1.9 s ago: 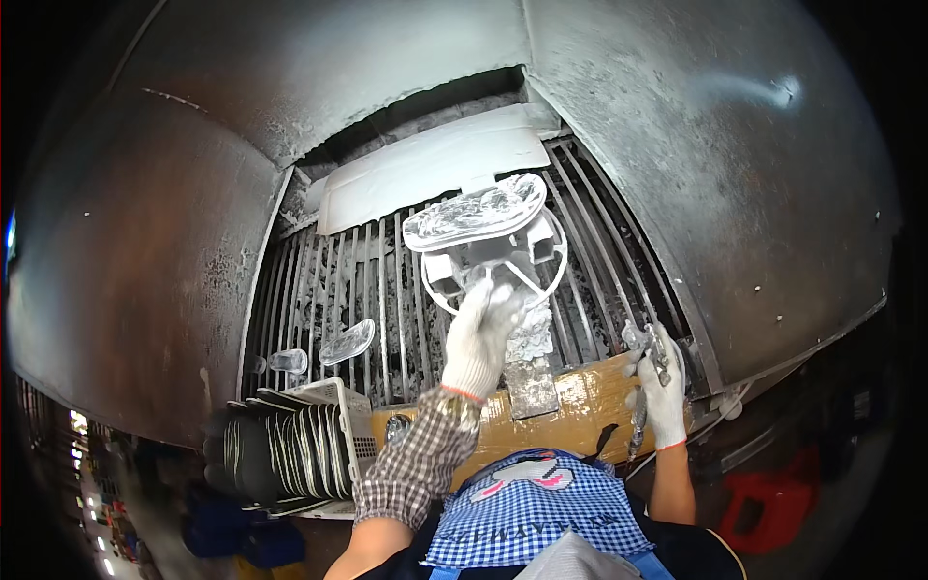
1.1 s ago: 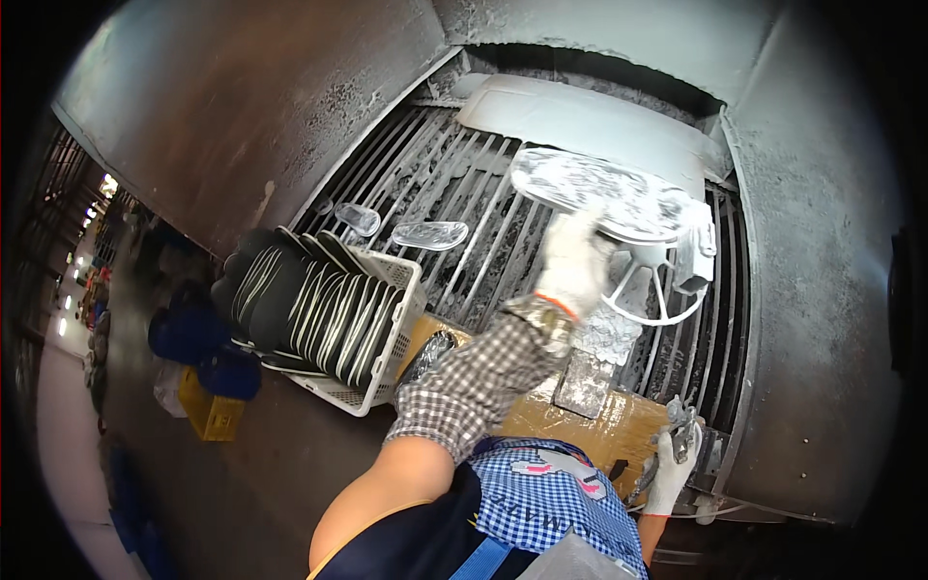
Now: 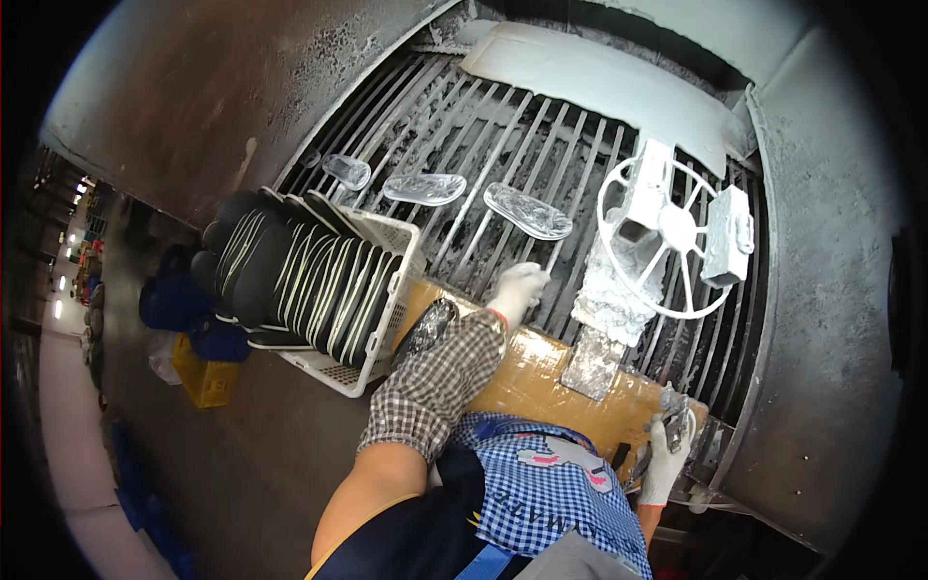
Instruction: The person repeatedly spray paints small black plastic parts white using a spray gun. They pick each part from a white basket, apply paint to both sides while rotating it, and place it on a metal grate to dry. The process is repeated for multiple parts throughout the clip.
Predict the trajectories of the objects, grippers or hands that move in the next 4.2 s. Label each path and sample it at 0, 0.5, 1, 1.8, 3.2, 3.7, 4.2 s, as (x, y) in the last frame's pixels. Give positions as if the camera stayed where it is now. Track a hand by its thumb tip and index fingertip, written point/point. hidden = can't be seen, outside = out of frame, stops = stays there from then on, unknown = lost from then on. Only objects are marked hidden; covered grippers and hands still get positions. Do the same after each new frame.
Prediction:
paint spray gun: (673, 415) (663, 417) (663, 419) (659, 415) (689, 427) (679, 427) (681, 424)
film-covered shoe sole: (428, 328) (447, 311) (476, 333) (608, 354) (703, 333) (732, 199) (713, 196)
left hand: (545, 274)/(543, 273) (457, 330)/(448, 284) (459, 295)/(438, 286) (541, 342)/(558, 319) (632, 297)/(638, 253) (658, 144)/(656, 119) (652, 143)/(645, 141)
right hand: (656, 424)/(671, 410) (648, 424)/(661, 408) (650, 426)/(664, 406) (647, 425)/(669, 393) (680, 430)/(703, 407) (668, 429)/(691, 406) (668, 428)/(690, 405)

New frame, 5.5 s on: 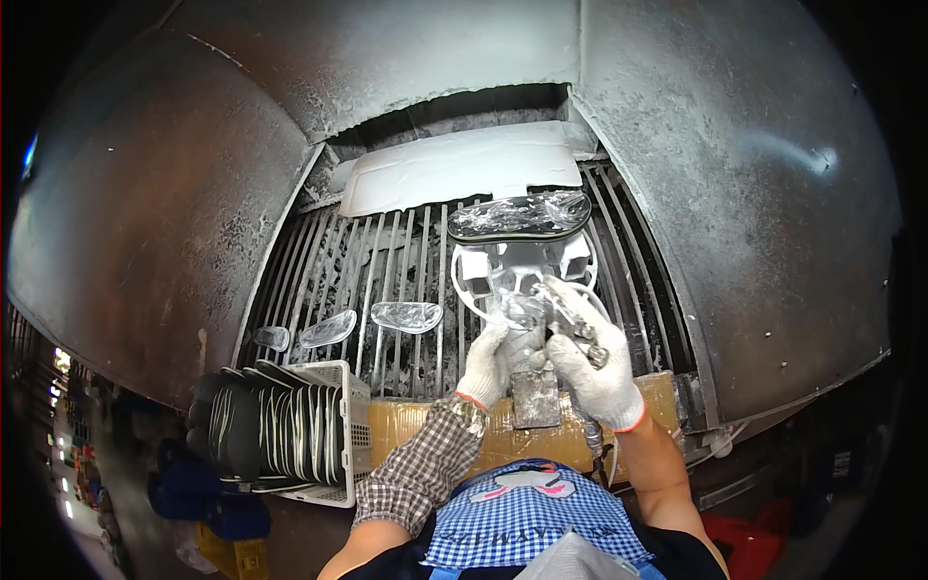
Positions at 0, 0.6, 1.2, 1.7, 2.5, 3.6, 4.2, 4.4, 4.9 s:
paint spray gun: (558, 313) (572, 294) (608, 288) (630, 291) (650, 295) (665, 321) (636, 328) (618, 313) (617, 286)
left hand: (500, 319)/(517, 307) (511, 324)/(525, 316) (504, 324)/(517, 316) (492, 323)/(509, 315) (470, 320)/(485, 314) (487, 322)/(506, 314) (439, 309)/(458, 305) (432, 302)/(449, 299) (416, 287)/(433, 284)
right hand: (550, 343)/(551, 283) (567, 309)/(568, 266) (602, 301)/(603, 266) (628, 296)/(632, 261) (645, 306)/(646, 269) (672, 332)/(670, 292) (634, 343)/(627, 301) (619, 328)/(613, 289) (613, 301)/(614, 263)

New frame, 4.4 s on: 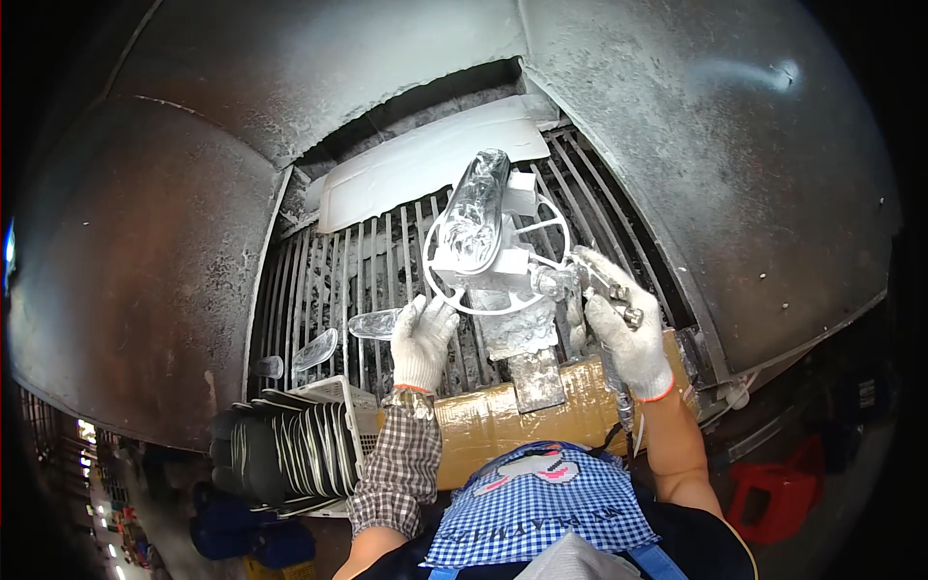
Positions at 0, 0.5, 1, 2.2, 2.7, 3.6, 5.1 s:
paint spray gun: (584, 283) (580, 254) (566, 260) (627, 240) (633, 265) (637, 283) (593, 203)
left hand: (409, 304)/(425, 297) (392, 291)/(409, 285) (434, 312)/(449, 308) (440, 319)/(459, 304) (423, 316)/(436, 303) (430, 318)/(447, 305) (387, 273)/(402, 266)
right hand: (587, 299)/(577, 258) (577, 271)/(574, 231) (564, 274)/(563, 234) (620, 249)/(628, 210) (631, 279)/(634, 238) (642, 299)/(634, 260) (585, 201)/(582, 174)

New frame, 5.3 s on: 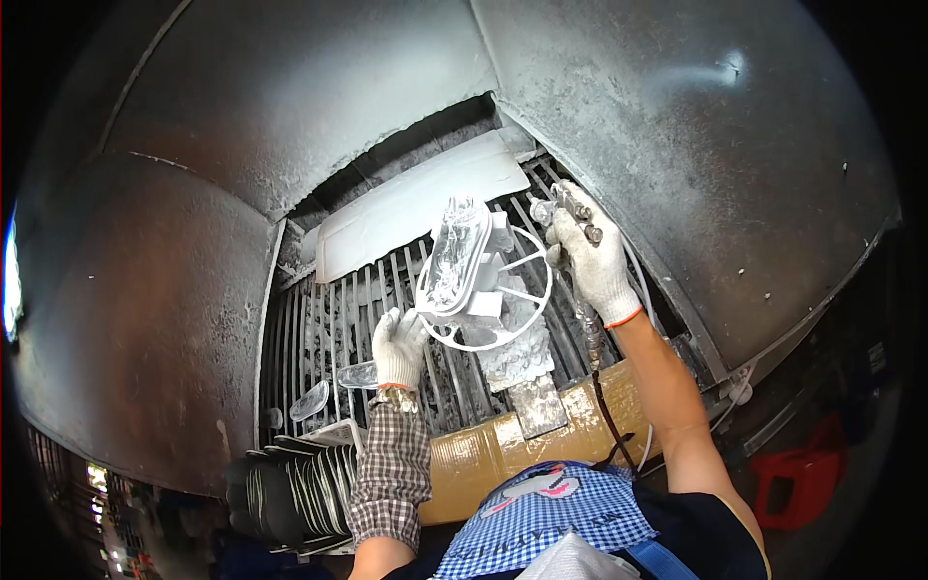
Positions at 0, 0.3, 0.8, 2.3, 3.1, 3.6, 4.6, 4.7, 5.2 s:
paint spray gun: (567, 215) (561, 238) (624, 304) (626, 377) (614, 377) (610, 375) (593, 377) (594, 375) (557, 384)
film-covered shoe sole: (457, 255) (457, 255) (457, 255) (457, 248) (432, 399) (406, 375) stops
left hand: (383, 314)/(397, 308) (388, 313)/(400, 310) (442, 336)/(457, 333) (460, 242)/(470, 233) (430, 397)/(429, 390) (450, 376)/(459, 377) (303, 502)/(283, 506) (296, 505)/(265, 511) (291, 515)/(251, 511)
right hand: (553, 215)/(553, 191) (551, 242)/(551, 213) (624, 305)/(627, 273) (621, 382)/(624, 357) (609, 383)/(611, 362) (607, 382)/(608, 360) (591, 378)/(591, 359) (591, 378)/(592, 356) (555, 386)/(556, 360)

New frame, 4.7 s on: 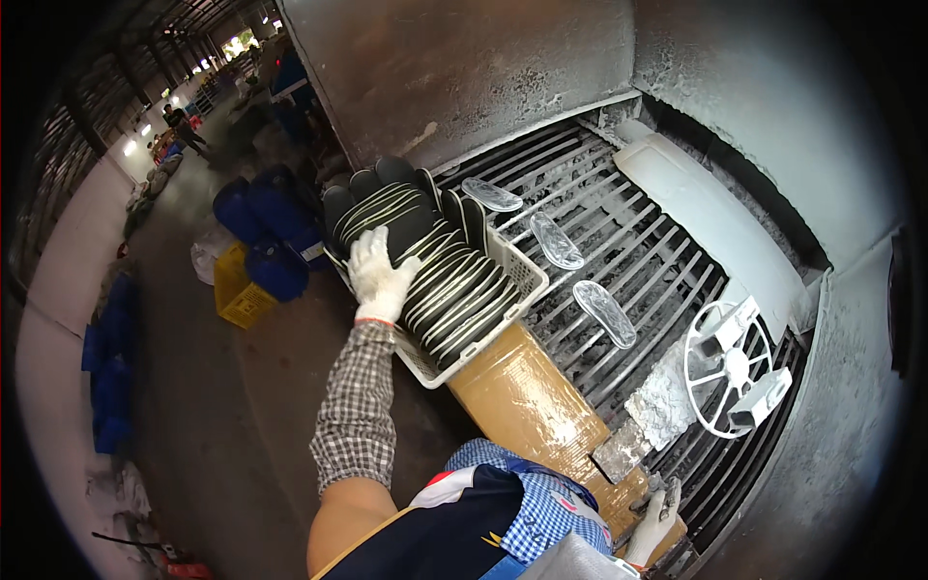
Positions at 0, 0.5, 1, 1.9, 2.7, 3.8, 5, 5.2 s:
paint spray gun: (661, 492) (657, 470) (653, 470) (651, 467) (650, 478) (639, 506) (625, 529) (620, 537)
stack of black shoe soles: (377, 215) (384, 217) (394, 219) (465, 195) (526, 362) stops
film-covered shoe sole: hidden hidden hidden hidden hidden (537, 419) (551, 432) (567, 423)
left hand: (412, 261)/(380, 229) (386, 253)/(356, 205) (386, 253)/(374, 200) (455, 252)/(442, 191) (512, 405)/(522, 368) (517, 417)/(516, 380) (600, 420)/(602, 396) (606, 403)/(597, 379)
right hand: (661, 492)/(675, 481) (658, 472)/(675, 459) (651, 474)/(667, 461) (649, 468)/(665, 454) (652, 475)/(666, 463) (636, 505)/(652, 495) (620, 528)/(638, 522) (615, 534)/(636, 528)

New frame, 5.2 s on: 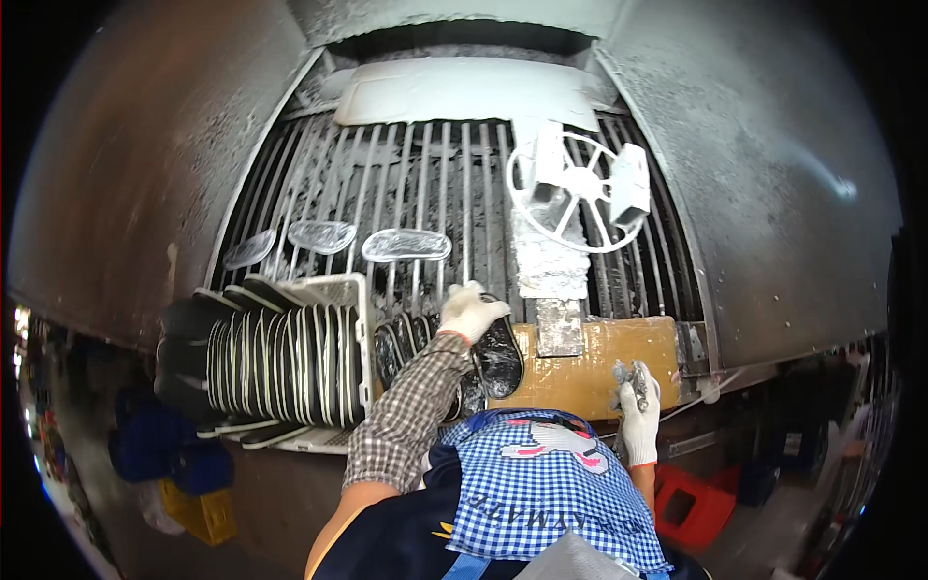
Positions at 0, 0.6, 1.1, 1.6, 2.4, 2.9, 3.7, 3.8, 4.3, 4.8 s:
paint spray gun: (632, 383) (627, 378) (576, 363) (620, 339) (638, 356) (637, 356) (639, 355) (642, 350) (681, 284) (664, 248)
film-covered shoe sole: (496, 352) (529, 317) (580, 319) (584, 312) (614, 140) (598, 141) stops
left hand: (506, 311)/(480, 301) (476, 314)/(490, 311) (531, 324)/(543, 324) (541, 313)/(553, 307) (554, 114)/(550, 100) (543, 115)/(525, 101) (495, 215)/(494, 217) (513, 229)/(518, 232) (558, 240)/(566, 241) (568, 240)/(579, 240)
right hand: (625, 386)/(635, 364) (615, 387)/(631, 357) (570, 383)/(580, 330) (612, 350)/(632, 312) (630, 362)/(639, 341) (629, 360)/(637, 340) (633, 358)/(639, 340) (636, 354)/(640, 336) (681, 298)/(678, 261) (659, 268)/(658, 218)

